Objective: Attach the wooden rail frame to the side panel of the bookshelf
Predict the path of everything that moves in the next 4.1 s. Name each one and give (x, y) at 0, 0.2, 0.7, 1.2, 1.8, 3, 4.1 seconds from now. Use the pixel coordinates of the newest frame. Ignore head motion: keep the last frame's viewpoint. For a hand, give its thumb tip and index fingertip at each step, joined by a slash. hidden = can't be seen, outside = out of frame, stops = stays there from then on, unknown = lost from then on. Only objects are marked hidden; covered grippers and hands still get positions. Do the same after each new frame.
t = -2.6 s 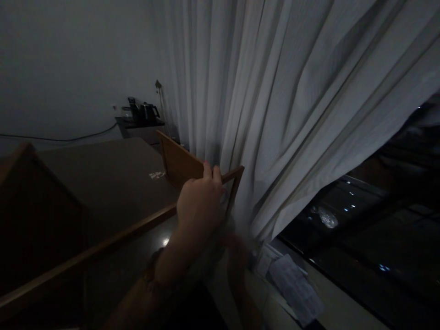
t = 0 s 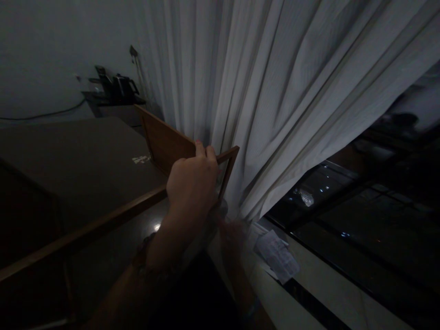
right hand: (221, 225)/(216, 219) (220, 225)/(216, 219) (222, 221)/(228, 211) (221, 222)/(219, 222) (221, 221)/(218, 219) (220, 222)/(217, 218) (217, 225)/(212, 225)

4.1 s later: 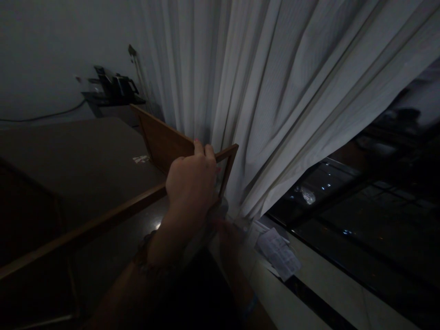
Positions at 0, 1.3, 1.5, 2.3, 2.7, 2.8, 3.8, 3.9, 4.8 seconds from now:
left hand: (214, 165)/(207, 151) (219, 168)/(206, 152) (219, 169)/(206, 157) (217, 168)/(207, 159) (214, 172)/(204, 157) (215, 172)/(204, 157) (212, 172)/(205, 157) stops

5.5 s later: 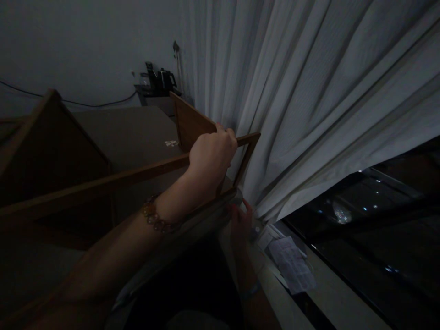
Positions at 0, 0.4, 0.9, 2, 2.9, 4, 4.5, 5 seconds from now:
right hand: (235, 206)/(237, 201) (231, 208)/(228, 206) (232, 207)/(223, 209) (230, 208)/(229, 205) (232, 208)/(229, 201) (234, 208)/(227, 204) (226, 212)/(224, 204) (229, 212)/(225, 202)

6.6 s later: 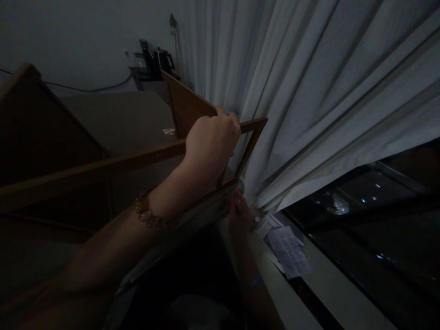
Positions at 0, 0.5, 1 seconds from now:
left hand: (230, 143)/(228, 125) (242, 143)/(234, 123) (234, 146)/(230, 125)
right hand: (233, 200)/(233, 193) (229, 200)/(228, 204) (228, 198)/(227, 202)

